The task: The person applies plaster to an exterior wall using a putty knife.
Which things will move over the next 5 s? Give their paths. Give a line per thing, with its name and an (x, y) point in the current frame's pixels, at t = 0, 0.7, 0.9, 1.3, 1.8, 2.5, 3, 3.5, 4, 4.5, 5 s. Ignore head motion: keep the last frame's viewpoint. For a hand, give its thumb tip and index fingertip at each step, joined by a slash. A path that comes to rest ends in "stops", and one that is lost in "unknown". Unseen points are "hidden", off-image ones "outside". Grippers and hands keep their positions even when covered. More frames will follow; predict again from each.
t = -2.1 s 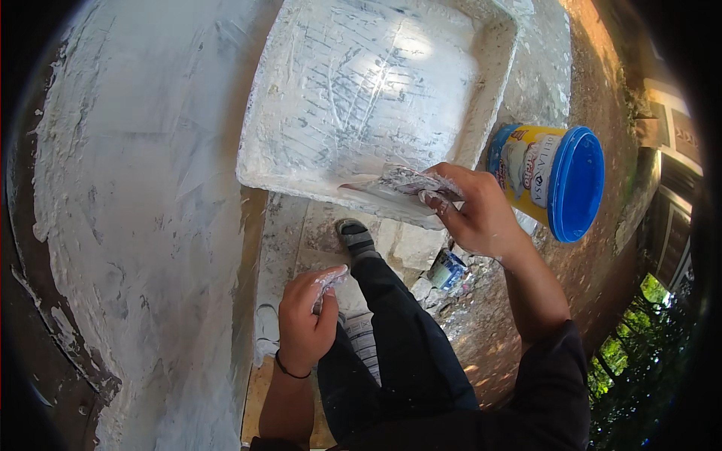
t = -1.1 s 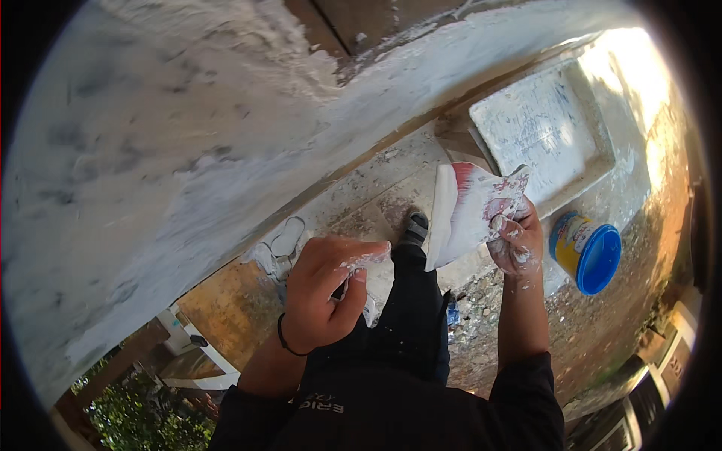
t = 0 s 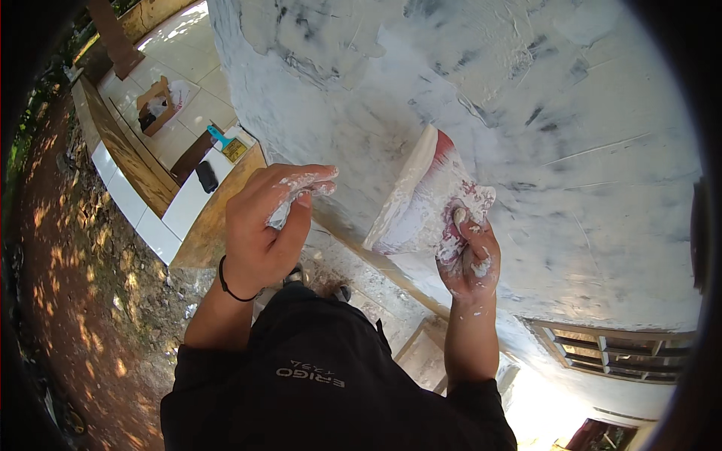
red plaster-covered putty knife: (431, 201) (381, 149) (322, 104) (271, 77) (285, 56) (295, 35) (347, 62) (291, 34) (355, 93) (333, 55) (360, 139)
left hand: (298, 194)/(323, 174) (240, 141)/(258, 120) (212, 95)/(229, 82) (207, 59)/(221, 51) (210, 48)/(223, 41) (207, 47)/(219, 39) (229, 52)/(244, 41) (212, 40)/(227, 30) (226, 44)/(242, 35) (220, 32)/(234, 25) (227, 29)/(243, 27)
right hand: (464, 226)/(455, 191) (398, 163)/(394, 148) (337, 120)/(338, 105) (279, 119)/(274, 80) (291, 70)/(305, 52) (298, 77)/(299, 71) (353, 103)/(355, 97) (295, 74)/(295, 71) (355, 137)/(356, 139) (342, 94)/(344, 89) (337, 181)/(338, 175)

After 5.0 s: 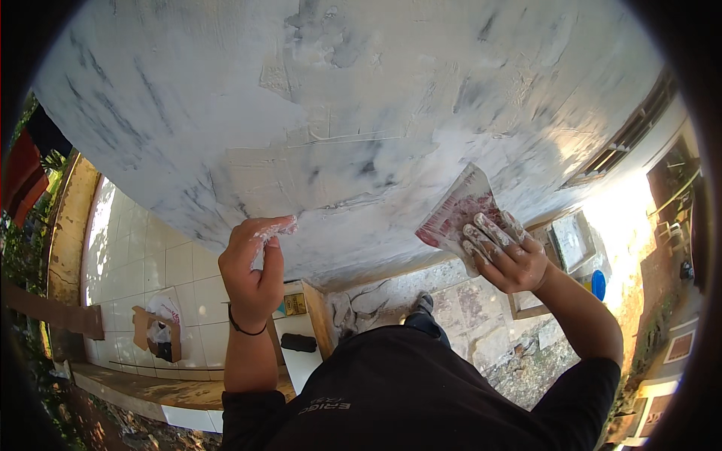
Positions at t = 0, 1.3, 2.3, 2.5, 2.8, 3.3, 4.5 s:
red plaster-covered putty knife: (463, 216) (451, 185) (378, 136) (353, 187) (346, 237) (374, 164) (256, 200)
left hand: (267, 239)/(283, 223) (264, 234)/(278, 215) (247, 236)/(264, 219) (247, 247)/(263, 230) (240, 252)/(256, 233) (216, 201)/(238, 180) (173, 266)/(183, 244)
right hand: (481, 251)/(480, 248) (476, 218)/(470, 215) (389, 193)/(383, 172) (359, 223)/(352, 207) (367, 261)/(358, 245) (394, 173)/(404, 169) (243, 249)/(252, 221)

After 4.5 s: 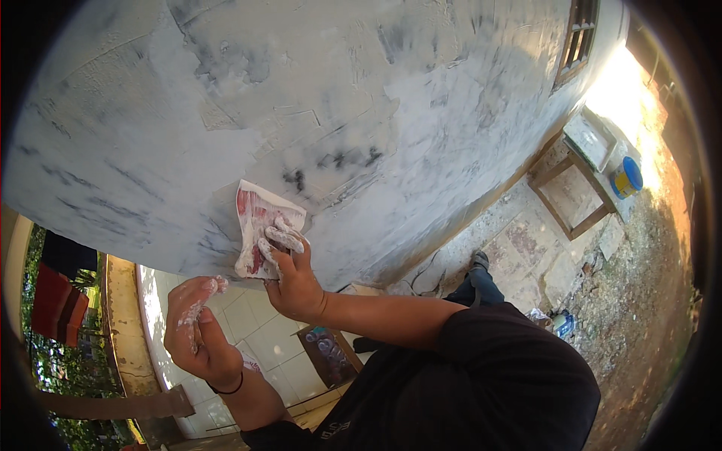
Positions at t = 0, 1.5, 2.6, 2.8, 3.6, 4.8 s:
red plaster-covered putty knife: (266, 225) (356, 170) (454, 207) (483, 205) (527, 151) (466, 173)
left hand: (205, 306)/(206, 283) (250, 294)/(261, 257) (324, 238)/(342, 210) (379, 210)/(395, 189) (512, 154)/(515, 140) (407, 223)/(424, 193)
right hand: (274, 273)/(270, 244) (333, 211)/(344, 183) (483, 212)/(472, 203) (509, 205)/(499, 198) (536, 149)/(530, 149) (483, 182)/(472, 177)

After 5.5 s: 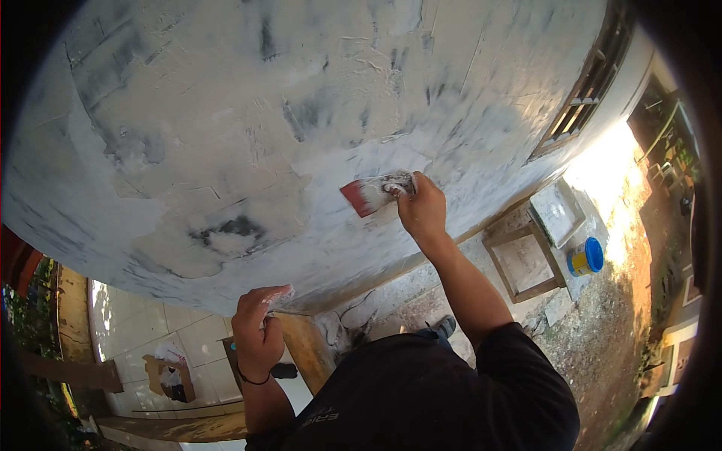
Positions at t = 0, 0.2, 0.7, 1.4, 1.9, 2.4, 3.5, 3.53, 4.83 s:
red plaster-covered putty knife: (376, 192) (392, 186) (440, 205) (391, 286) (472, 252) (573, 234) (548, 228) (548, 228) (558, 227)
left hand: (269, 321)/(285, 292) (279, 314)/(299, 285) (275, 314)/(296, 286) (242, 324)/(248, 302) (324, 284)/(337, 267) (553, 220)/(558, 217) (568, 212)/(570, 210) (568, 212)/(570, 210) (565, 218)/(564, 213)
right hand: (399, 192)/(409, 185) (413, 190)/(422, 183) (448, 211)/(452, 212) (407, 271)/(399, 260) (493, 244)/(483, 240) (577, 235)/(576, 234) (552, 237)/(549, 232) (553, 236)/(550, 232) (563, 227)/(561, 224)

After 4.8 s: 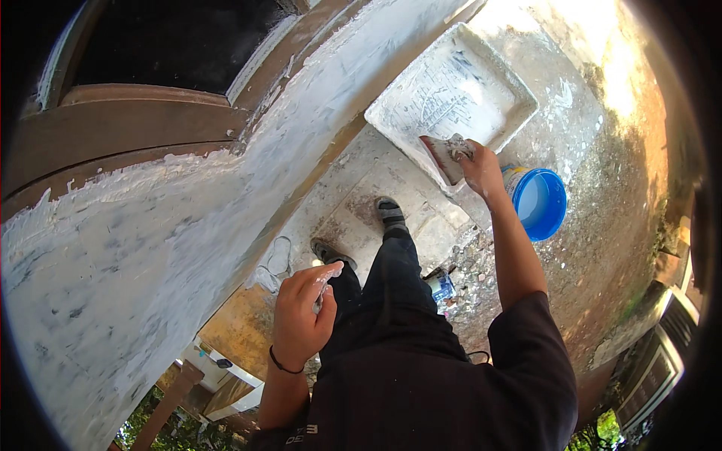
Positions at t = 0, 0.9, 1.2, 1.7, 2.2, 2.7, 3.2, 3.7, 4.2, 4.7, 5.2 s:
red plaster-covered putty knife: (447, 157) (216, 359) (176, 408) (173, 420) (155, 406) (136, 378) (129, 369) (136, 380) (139, 385) (132, 371) (134, 376)
left hand: (328, 290)/(337, 267) (223, 413)/(214, 408) (202, 440)/(192, 438) (194, 434)/(184, 431) (167, 416)/(159, 415) (164, 404)/(157, 403) (166, 402)/(159, 401) (166, 403)/(159, 402) (166, 404)/(160, 403) (151, 423)/(146, 422) (151, 418)/(145, 416)
right hand: (460, 158)/(459, 145) (217, 360)/(205, 348) (176, 412)/(168, 407) (168, 418)/(170, 425) (159, 414)/(161, 415) (144, 387)/(148, 386) (138, 377)/(137, 375) (148, 392)/(146, 389) (145, 393)/(140, 386) (137, 377)/(131, 371) (141, 384)/(135, 377)

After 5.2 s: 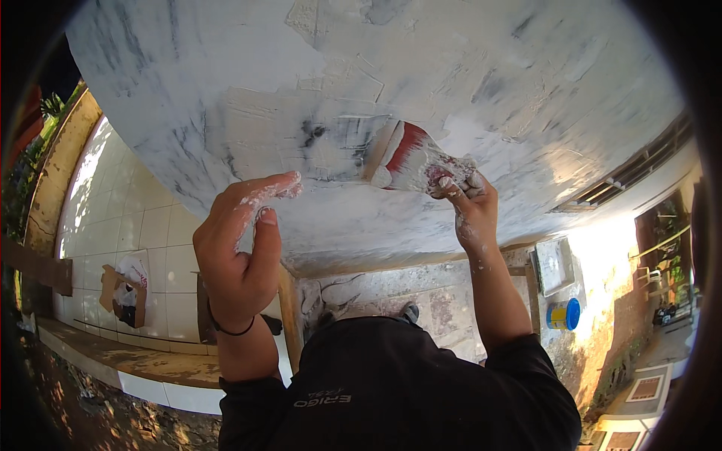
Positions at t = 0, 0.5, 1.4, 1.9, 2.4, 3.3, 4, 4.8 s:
red plaster-covered putty knife: (417, 161) (368, 183) (351, 163) (347, 194) (376, 165) (381, 182) (349, 177) (417, 191)
left hand: (260, 212)/(282, 182) (247, 224)/(261, 197) (235, 225)/(250, 193) (252, 215)/(267, 186) (261, 218)/(276, 190) (261, 246)/(282, 216) (261, 264)/(280, 236) (272, 252)/(297, 224)
right hand: (442, 180)/(440, 165) (380, 243)/(379, 238) (346, 207)/(338, 198) (346, 239)/(338, 232) (404, 178)/(408, 170) (408, 233)/(409, 234) (360, 213)/(355, 207) (417, 223)/(433, 217)

